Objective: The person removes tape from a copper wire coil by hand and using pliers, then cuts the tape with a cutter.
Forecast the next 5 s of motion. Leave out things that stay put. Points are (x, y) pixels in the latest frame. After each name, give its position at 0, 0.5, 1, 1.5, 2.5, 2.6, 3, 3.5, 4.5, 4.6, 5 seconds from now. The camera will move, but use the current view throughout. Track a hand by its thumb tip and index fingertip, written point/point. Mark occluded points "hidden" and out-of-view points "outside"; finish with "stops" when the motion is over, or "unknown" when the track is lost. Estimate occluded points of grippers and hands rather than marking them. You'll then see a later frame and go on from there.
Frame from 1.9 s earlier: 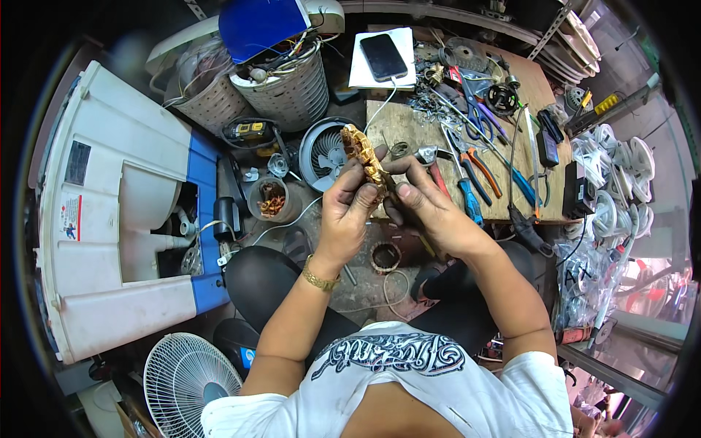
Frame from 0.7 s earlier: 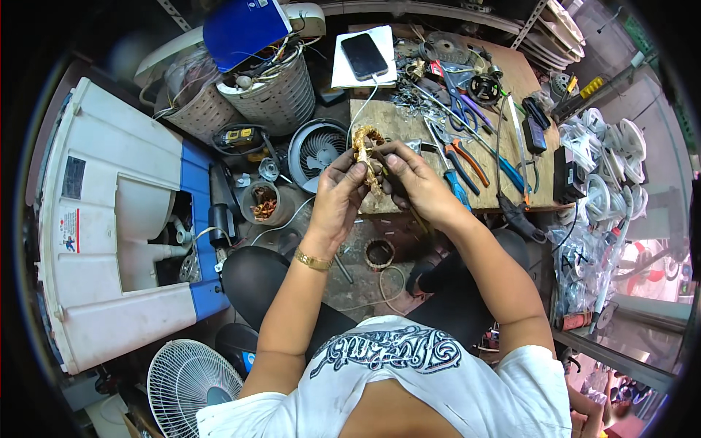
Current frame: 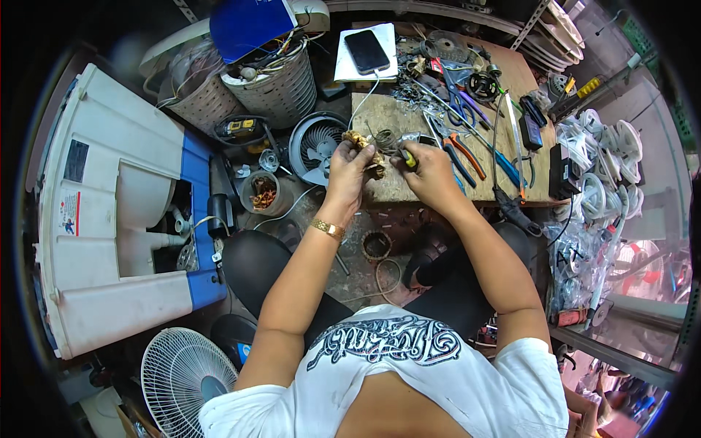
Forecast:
copper wire coil: (365, 152) (369, 154) (387, 163) (387, 151) (386, 162) (387, 164) (398, 160) (380, 157) (351, 158) (352, 160) (372, 172)
black and yellow cutter knife: (409, 159) (403, 168) (418, 140) (435, 122) (407, 149) (406, 149) (418, 139) (397, 128) (395, 167) (392, 175) (413, 145)
left hand: (371, 146)/(371, 141) (364, 143)/(372, 141) (391, 156)/(395, 156) (386, 149)/(389, 145) (385, 151)/(384, 140) (384, 151)/(378, 140) (366, 148)/(363, 132) (225, 186)/(222, 182) (340, 154)/(348, 149) (347, 150)/(356, 146) (369, 162)/(379, 160)
right hand: (397, 165)/(402, 153) (388, 181)/(404, 165) (406, 149)/(422, 141) (421, 123)/(428, 124) (392, 151)/(398, 147) (389, 152)/(396, 149) (403, 136)/(413, 138) (379, 131)/(384, 133) (367, 181)/(371, 163) (375, 172)/(377, 164) (388, 146)/(396, 136)

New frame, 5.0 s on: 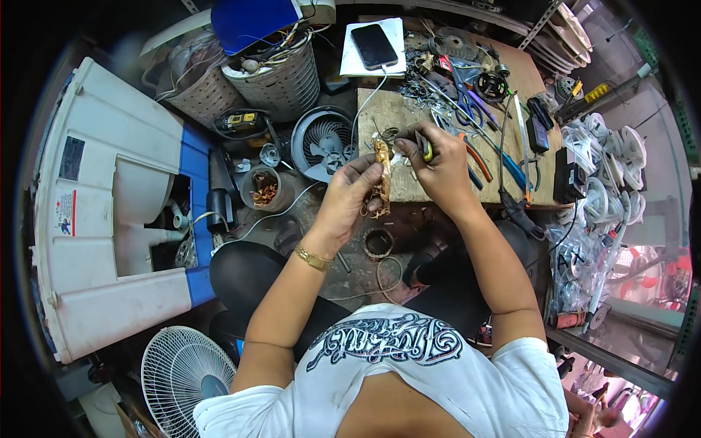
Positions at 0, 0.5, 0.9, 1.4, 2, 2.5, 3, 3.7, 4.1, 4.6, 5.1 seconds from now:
copper wire coil: (381, 175) (370, 198) (397, 194) (390, 201) (377, 194) (390, 161) (413, 154) (378, 194) (373, 149) (369, 151) (358, 145)
black and yellow cutter knife: (425, 149) (407, 176) (418, 161) (414, 182) (416, 191) (415, 150) (443, 147) (416, 177) (421, 160) (419, 158) (413, 161)
left hand: (378, 165)/(388, 162) (370, 163)/(385, 176) (377, 176)/(374, 159) (371, 175)/(381, 177) (368, 170)/(369, 174) (372, 161)/(371, 158) (307, 147)/(306, 147) (379, 169)/(388, 172) (372, 158)/(377, 146) (364, 157)/(372, 147) (359, 157)/(359, 143)
right hand: (399, 149)/(407, 138) (392, 189)/(383, 165) (398, 172)/(402, 152) (408, 186)/(403, 166) (405, 203)/(398, 174) (385, 157)/(396, 142) (418, 151)/(421, 134) (409, 191)/(398, 170) (390, 173)/(405, 146) (392, 156)/(394, 160) (394, 165)/(405, 137)

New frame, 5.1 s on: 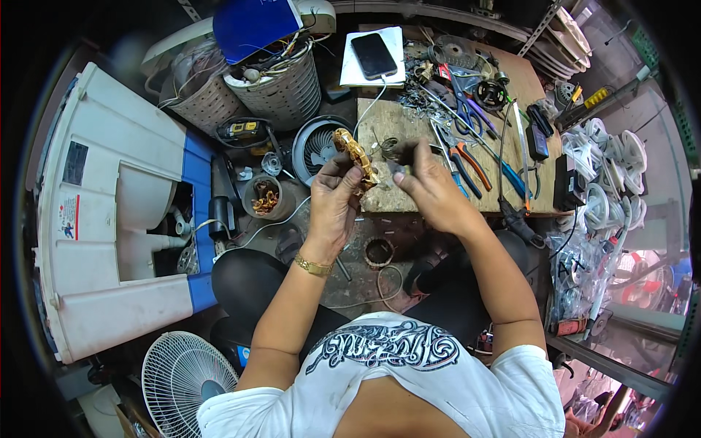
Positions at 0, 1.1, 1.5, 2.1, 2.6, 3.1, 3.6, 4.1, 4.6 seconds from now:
copper wire coil: (355, 157) (354, 154) (366, 158) (359, 155) (342, 159) (366, 168) (358, 173) (345, 161) (344, 160)
black and yellow cutter knife: (410, 172) (382, 174) (394, 172) (383, 184) (376, 173) (398, 179) (406, 169) (380, 169) (379, 174)
left hand: (356, 168)/(356, 154) (363, 171)/(362, 156) (373, 178)/(371, 163) (374, 188)/(366, 170) (372, 181)/(363, 163) (364, 176)/(369, 160) (357, 173)/(356, 162) (357, 175)/(344, 159) (357, 180)/(342, 160)
right hand: (391, 176)/(401, 148) (376, 178)/(378, 165) (385, 178)/(388, 153) (379, 193)/(382, 162) (371, 179)/(381, 172) (375, 182)/(387, 163) (387, 168)/(396, 159) (373, 183)/(381, 154) (367, 185)/(377, 149)

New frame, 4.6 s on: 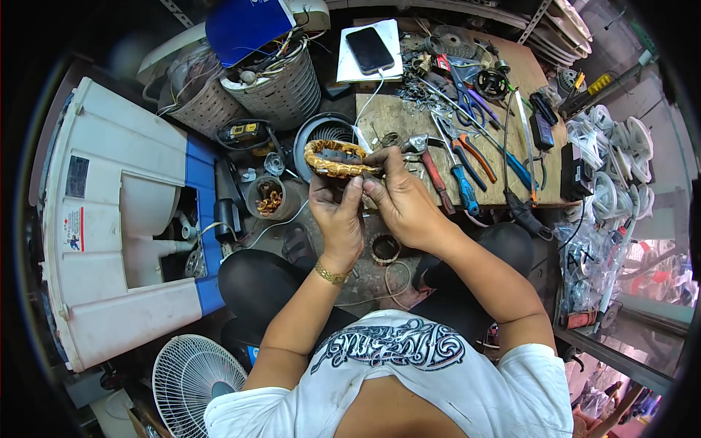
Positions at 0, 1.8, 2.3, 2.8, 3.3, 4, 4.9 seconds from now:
copper wire coil: (341, 159) (384, 163) (429, 148) (363, 166) (351, 159) (348, 161) (355, 158)
black and yellow cutter knife: (377, 172) (410, 163) (457, 174) (404, 173) (402, 165) (402, 172) (391, 185)
left hand: (355, 178)/(339, 159) (397, 190)/(392, 165) (313, 159)/(312, 151) (352, 170)/(366, 159) (345, 173)/(345, 145) (349, 171)/(346, 147) (357, 176)/(344, 147)
right hand: (365, 184)/(374, 146) (383, 176)/(396, 161) (434, 142)/(445, 137) (371, 184)/(376, 169) (395, 172)/(400, 152) (401, 180)/(398, 160) (385, 192)/(390, 154)

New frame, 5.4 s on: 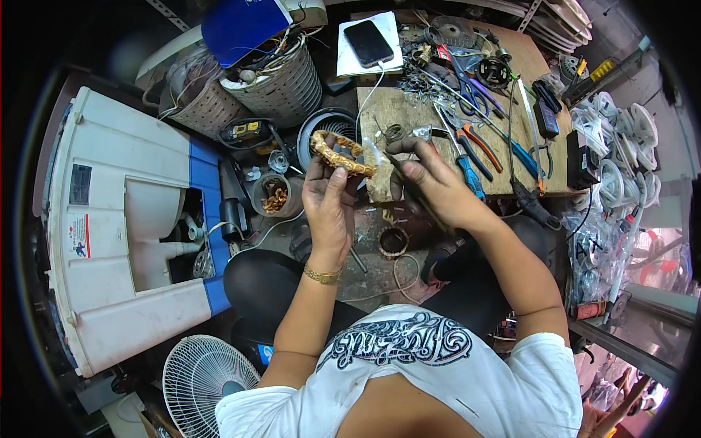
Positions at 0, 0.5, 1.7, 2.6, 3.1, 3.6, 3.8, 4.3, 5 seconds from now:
copper wire coil: (341, 154) (342, 148) (342, 156) (330, 151) (355, 159) (360, 161) (368, 159) (352, 150) (356, 160)
black and yellow cutter knife: (417, 194) (382, 185) (379, 165) (372, 182) (383, 179) (407, 175) (409, 154) (381, 177) (380, 172)
left hand: (342, 167)/(332, 140) (358, 178)/(334, 146) (351, 171)/(333, 151) (352, 183)/(322, 160) (352, 170)/(347, 146) (358, 169)/(353, 148) (372, 171)/(367, 149) (372, 181)/(361, 154) (368, 185)/(352, 157)
right hand: (404, 163)/(393, 152) (379, 193)/(375, 162) (378, 173)/(374, 154) (370, 190)/(369, 165) (379, 175)/(373, 161) (402, 181)/(403, 158) (403, 162)/(388, 147) (383, 189)/(376, 150) (375, 181)/(370, 156)

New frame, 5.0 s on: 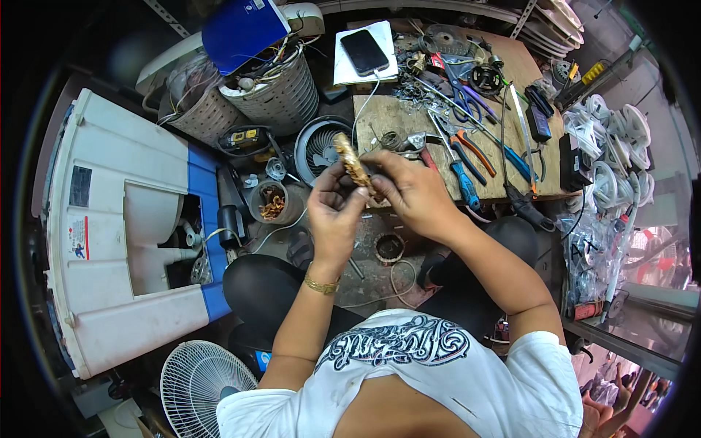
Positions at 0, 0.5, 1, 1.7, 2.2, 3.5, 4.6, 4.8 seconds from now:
copper wire coil: (354, 164) (363, 178) (355, 175) (361, 175) (358, 168) (333, 161) (336, 157) (336, 156)
black and yellow cutter knife: (377, 175) (403, 175) (404, 177) (376, 179) (377, 189) (359, 185) (396, 155) (372, 176)
left hand: (365, 188)/(350, 162) (350, 174)/(360, 155) (338, 173)/(351, 160) (340, 176)/(355, 166) (347, 177)/(356, 166) (334, 180)/(338, 167) (344, 172)/(337, 152) (349, 174)/(340, 154)
right hand: (372, 184)/(367, 160) (404, 150)/(393, 143) (399, 154)/(386, 160) (376, 193)/(376, 167) (374, 200)/(375, 169) (354, 187)/(355, 169) (392, 163)/(389, 140) (374, 185)/(368, 153)

